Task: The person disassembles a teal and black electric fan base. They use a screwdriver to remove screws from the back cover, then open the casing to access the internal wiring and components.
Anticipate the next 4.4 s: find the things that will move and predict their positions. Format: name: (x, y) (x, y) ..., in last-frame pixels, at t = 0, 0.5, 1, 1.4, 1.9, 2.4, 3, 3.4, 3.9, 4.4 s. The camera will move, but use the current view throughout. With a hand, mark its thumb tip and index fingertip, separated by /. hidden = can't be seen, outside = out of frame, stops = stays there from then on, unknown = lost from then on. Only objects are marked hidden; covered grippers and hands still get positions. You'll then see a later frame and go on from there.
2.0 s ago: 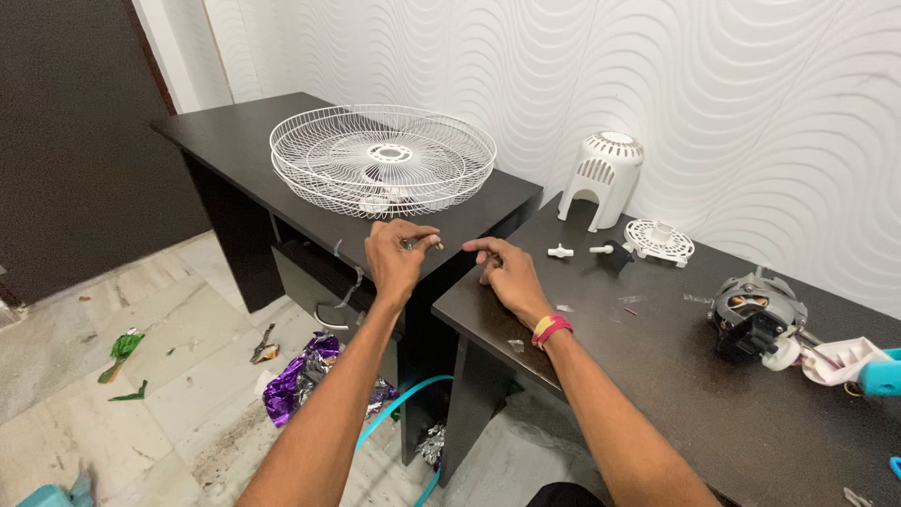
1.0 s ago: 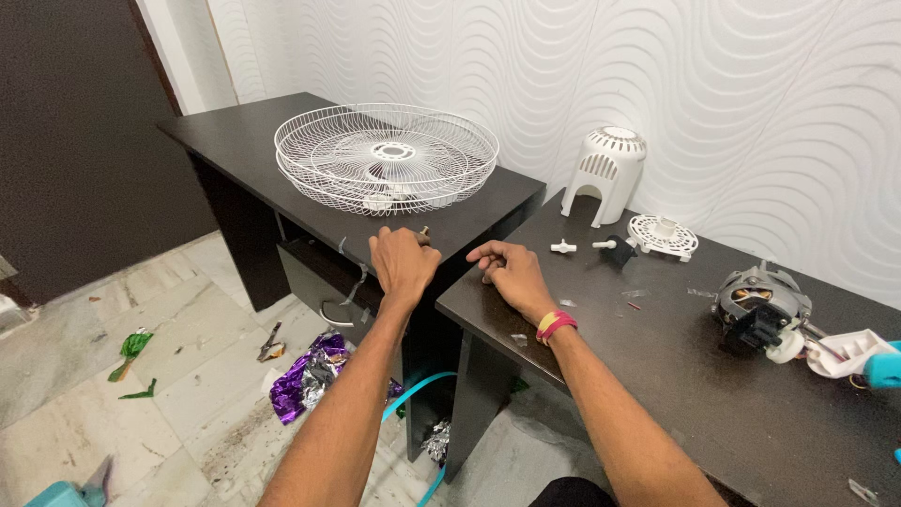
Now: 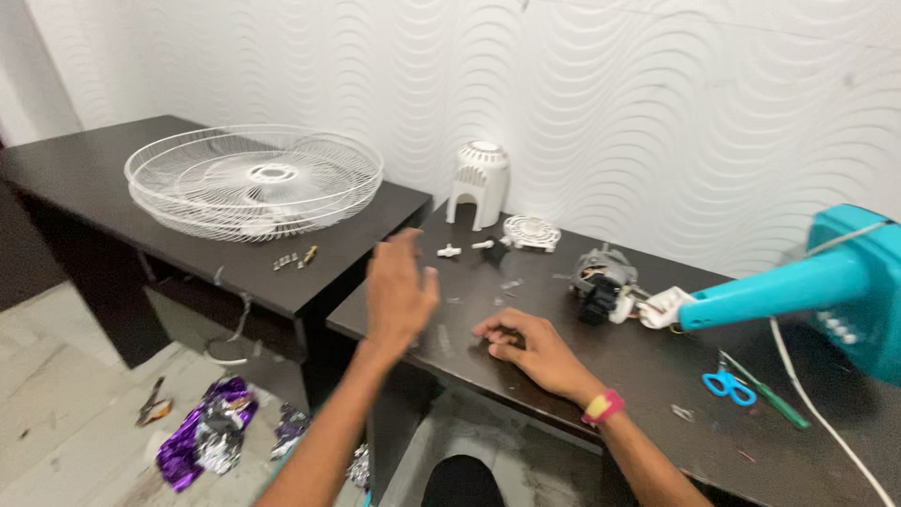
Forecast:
teal and black fan base: (838, 286) (838, 286) (838, 286) (838, 286) (838, 286) (845, 293) outside (897, 302) (852, 278) (833, 280)
fan motor with white bracket: (607, 284) (607, 284) (640, 282) (632, 285) (625, 284) (615, 280) (612, 283) (613, 278) (617, 283) (627, 281)
left hand: (430, 273)/(417, 233) (669, 329)/(660, 275) (661, 302)/(629, 252) (645, 318)/(622, 254) (646, 315)/(644, 272) (698, 331)/(690, 275) (663, 319)/(681, 290) (655, 326)/(683, 284) (648, 341)/(650, 326) (642, 298)/(629, 293)
right hand: (492, 351)/(480, 335) (646, 381)/(642, 370) (715, 360)/(731, 343) (728, 356)/(772, 339) (746, 343)/(816, 336) (744, 298)/(839, 322) (776, 291)/(867, 324) (781, 293)/(860, 318) (773, 307)/(802, 295) (750, 311)/(787, 289)

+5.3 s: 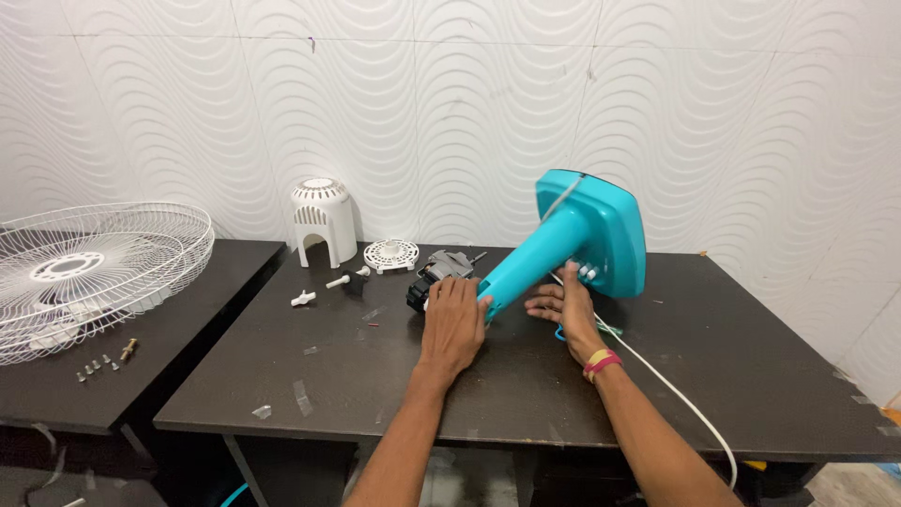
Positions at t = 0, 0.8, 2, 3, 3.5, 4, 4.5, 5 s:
teal and black fan base: (574, 237) (588, 238) (580, 239) (580, 248) (582, 249) (636, 259) (643, 263) (622, 266)
left hand: (488, 296)/(478, 280) (489, 293)/(483, 277) (489, 288)/(452, 272) (476, 276)/(443, 266) (485, 285)/(447, 261) (490, 316)/(481, 278) (481, 312)/(465, 296) (465, 308)/(450, 289)
right hand: (572, 262)/(554, 269) (622, 298)/(660, 269) (630, 274)/(668, 265) (629, 280)/(637, 271) (598, 286)/(628, 276) (661, 275)/(704, 267) (661, 273)/(710, 263) (639, 275)/(685, 262)

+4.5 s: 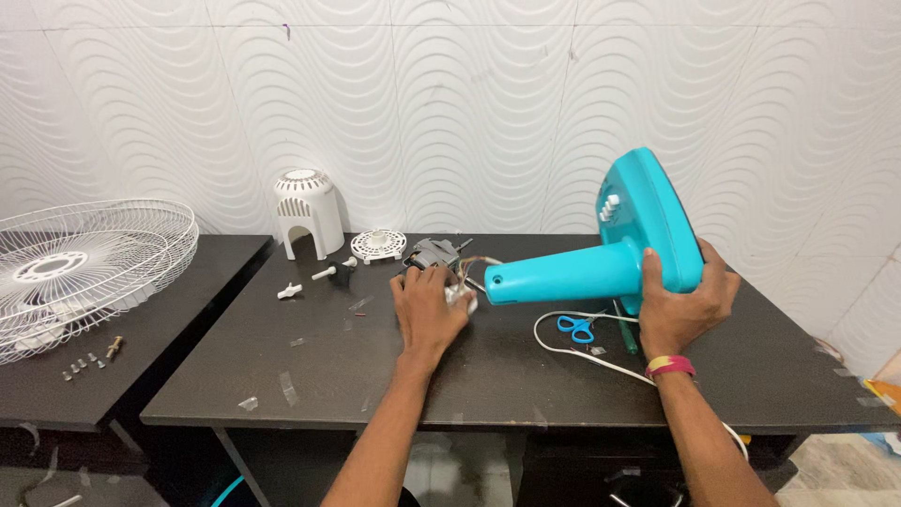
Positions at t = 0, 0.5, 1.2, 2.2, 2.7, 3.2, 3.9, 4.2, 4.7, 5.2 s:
teal and black fan base: (631, 246) (610, 250) (574, 257) (506, 263) (505, 263) (508, 262) (529, 267) (534, 255) (498, 270) (445, 265)
fan motor with white bracket: (432, 262) (430, 258) (426, 237) (413, 239) stops
left hand: (471, 299)/(454, 284) (454, 295)/(439, 277) (440, 268)/(431, 248) (487, 281)/(462, 226) (520, 308)/(488, 239) (512, 307)/(468, 284) (534, 340)/(516, 333) (558, 335)/(542, 321) (504, 345)/(484, 307) (422, 314)/(403, 298)
right hand: (649, 256)/(697, 245) (627, 259)/(672, 245) (585, 280)/(611, 239) (551, 300)/(539, 275) (598, 299)/(585, 292) (555, 306)/(568, 259) (553, 295)/(601, 231) (573, 277)/(593, 267) (566, 296)/(585, 236) (525, 348)/(535, 286)

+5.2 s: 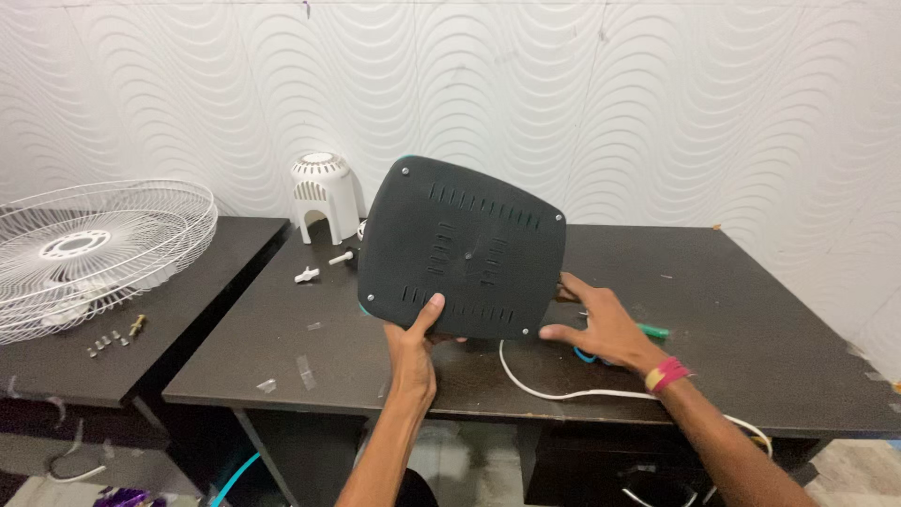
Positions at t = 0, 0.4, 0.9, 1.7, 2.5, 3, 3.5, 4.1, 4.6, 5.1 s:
teal and black fan base: (462, 251) (467, 251) (486, 260) (515, 296) (518, 304) stops
blue-handled scissors: (584, 353) (584, 353) (584, 353) (632, 365) (653, 364) (674, 372) (685, 395) (727, 319) (624, 331) (612, 320)
green-handled screwdriver: (649, 331) (649, 331) (649, 331) (649, 331) (649, 331) hidden hidden hidden hidden (638, 313)
white power cord: (577, 394) (634, 282) (722, 285) (702, 325) stops
left hand: (439, 299)/(419, 283) (442, 300)/(414, 284) (472, 309)/(437, 297) (493, 329)/(449, 292) (594, 420)/(588, 378) (634, 334)/(597, 301) (658, 320)/(639, 307) (760, 410)/(781, 451) (559, 299)/(570, 309) (520, 312)/(505, 291)
right hand: (541, 335)/(552, 273) (643, 258)/(649, 235) (701, 299)/(708, 269) (616, 333)/(608, 297) (653, 343)/(636, 317) (672, 377)/(660, 348) (683, 395)/(685, 358) (721, 322)/(733, 317) (619, 339)/(629, 316) (638, 324)/(630, 311)

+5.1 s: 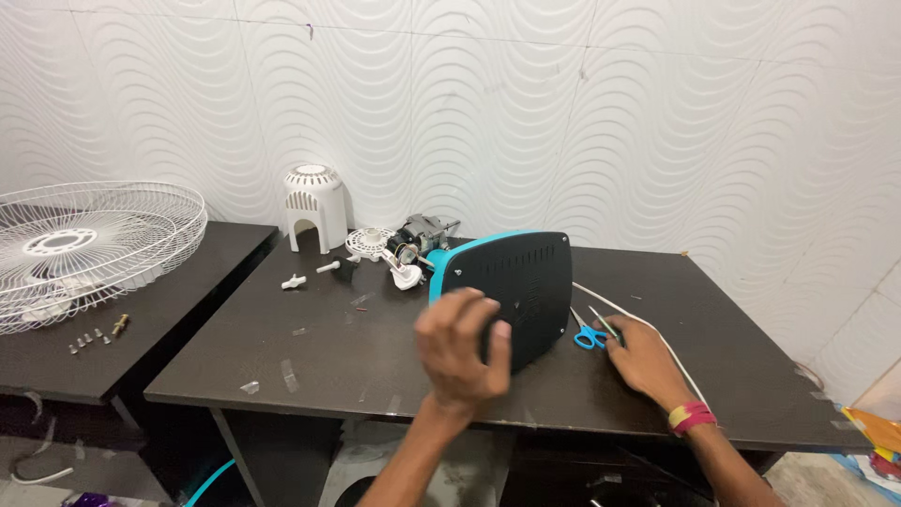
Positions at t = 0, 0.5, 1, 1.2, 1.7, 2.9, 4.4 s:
teal and black fan base: (504, 293) (507, 300) (513, 291) (516, 284) (522, 274) (522, 282) (483, 280)
green-handled screwdriver: (607, 325) (593, 306) (572, 284) (576, 287) (553, 278) (563, 276) (405, 307)
small silver screw: (458, 272) (458, 272) (458, 272) (458, 272) (510, 263) (517, 270) (314, 303)
left hand: (501, 320)/(489, 299) (470, 290)/(450, 266) (494, 273)/(477, 279) (500, 276)/(482, 268) (531, 307)/(495, 259) (527, 311)/(492, 263) (529, 315)/(482, 262)
right hand: (609, 339)/(602, 326) (605, 316)/(598, 301) (576, 280)/(578, 274) (590, 270)/(592, 271) (521, 269)/(527, 271) (522, 275)/(524, 268) (357, 302)/(355, 289)

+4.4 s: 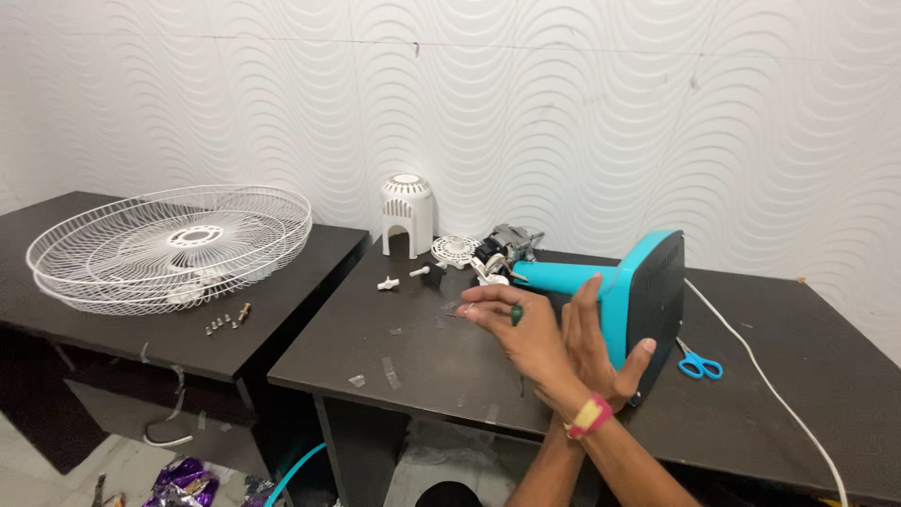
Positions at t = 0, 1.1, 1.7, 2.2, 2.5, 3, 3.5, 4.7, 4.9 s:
green-handled screwdriver: (517, 321) hidden (811, 280) (820, 348) (875, 338) (774, 327) (680, 413) stops
small silver screw: (453, 313) hidden hidden hidden (822, 352) stops
left hand: (650, 340)/(596, 280) (617, 318)/(575, 278) (621, 315)/(588, 279) (625, 319)/(594, 288) (631, 317)/(598, 288) (643, 328)/(608, 289) (622, 336)/(602, 313) (619, 343)/(598, 315) (618, 343)/(597, 316)
right hand: (469, 312)/(464, 299) (477, 342)/(476, 343) (772, 280)/(780, 281) (784, 354)/(792, 355) (845, 337)/(850, 338) (831, 306)/(808, 314) (684, 402)/(682, 409) (669, 411)/(661, 407) (667, 409)/(658, 403)

